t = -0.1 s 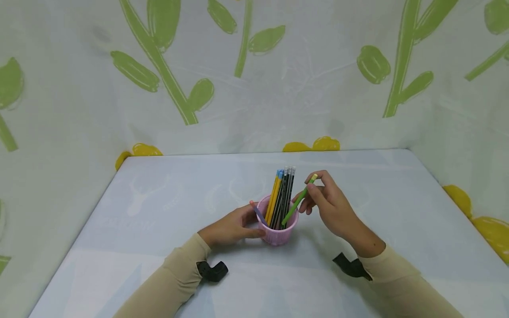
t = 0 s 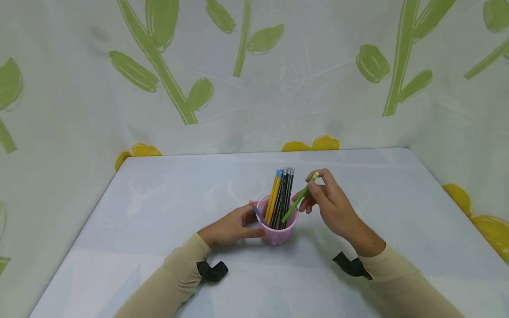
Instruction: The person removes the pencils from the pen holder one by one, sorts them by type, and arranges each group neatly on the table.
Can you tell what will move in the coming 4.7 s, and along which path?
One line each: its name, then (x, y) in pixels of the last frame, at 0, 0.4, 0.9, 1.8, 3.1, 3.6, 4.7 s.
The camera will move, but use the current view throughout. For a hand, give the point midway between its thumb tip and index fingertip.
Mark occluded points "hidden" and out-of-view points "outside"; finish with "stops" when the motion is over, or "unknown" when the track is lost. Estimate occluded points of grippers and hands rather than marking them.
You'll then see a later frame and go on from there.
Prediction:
green pencil: (300, 198) (306, 193) (314, 188) (326, 182) (311, 196) (310, 202) (314, 211)
right hand: (307, 184) (315, 178) (323, 170) (327, 159) (309, 179) (308, 186) (306, 202)

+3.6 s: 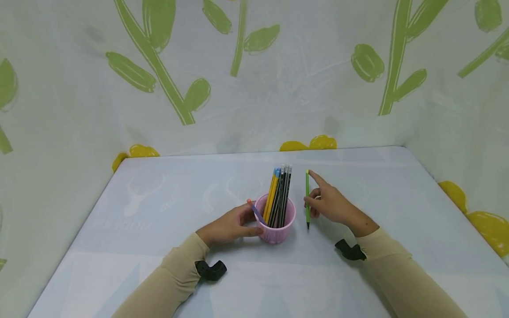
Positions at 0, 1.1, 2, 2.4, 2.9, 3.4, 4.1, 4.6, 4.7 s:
green pencil: (308, 200) (312, 209) (311, 213) stops
right hand: (305, 185) (304, 201) (303, 203) (303, 191) (297, 192) (287, 202) (265, 212) (258, 220) (257, 221)

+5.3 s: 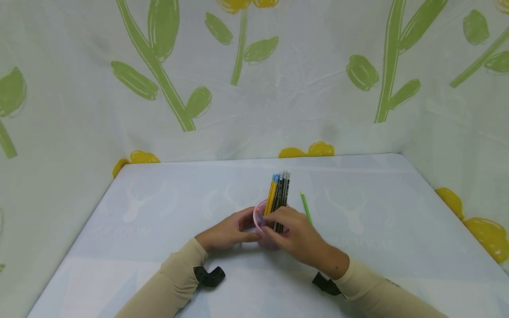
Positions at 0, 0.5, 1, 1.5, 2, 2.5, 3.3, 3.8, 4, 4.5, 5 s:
purple pencil with pink eraser: (263, 222) (278, 214) (303, 195) (316, 187) (318, 184) (316, 184) (313, 197) (313, 209) (313, 213) (313, 217) (314, 217)
right hand: (260, 229) (272, 216) (298, 192) (308, 183) (312, 179) (311, 176) (309, 186) (308, 197) (308, 201) (306, 204) (305, 206)

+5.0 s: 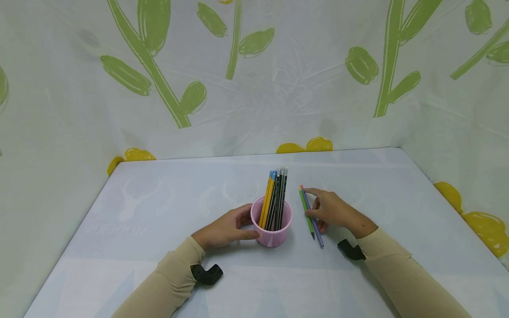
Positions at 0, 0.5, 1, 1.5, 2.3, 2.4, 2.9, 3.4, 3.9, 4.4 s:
purple pencil with pink eraser: (312, 216) (312, 218) (312, 219) (312, 219) (315, 229) stops
right hand: (303, 203) (302, 205) (302, 206) (302, 206) (296, 199) (295, 198) (294, 194) (282, 185) (272, 186) (273, 186)

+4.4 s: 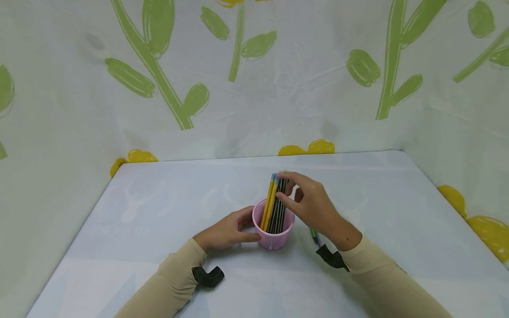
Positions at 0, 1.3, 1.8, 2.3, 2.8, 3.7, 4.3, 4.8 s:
yellow pencil with blue eraser: (271, 203) (272, 207) (283, 195) (310, 187) (317, 188) (318, 204) (317, 211) (318, 218)
right hand: (275, 188) (274, 194) (290, 174) (319, 161) (322, 160) (309, 175) (307, 186) (306, 194)

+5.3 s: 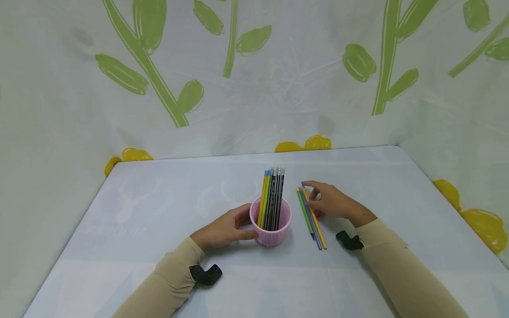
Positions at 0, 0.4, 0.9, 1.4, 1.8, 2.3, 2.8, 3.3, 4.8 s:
yellow pencil with blue eraser: (262, 198) (262, 198) (262, 198) (262, 198) (262, 198) (262, 198) (262, 198) (262, 198) (271, 206)
right hand: (303, 194) (302, 195) (303, 196) (301, 196) (299, 191) (287, 178) (271, 181) (267, 179) (276, 194)

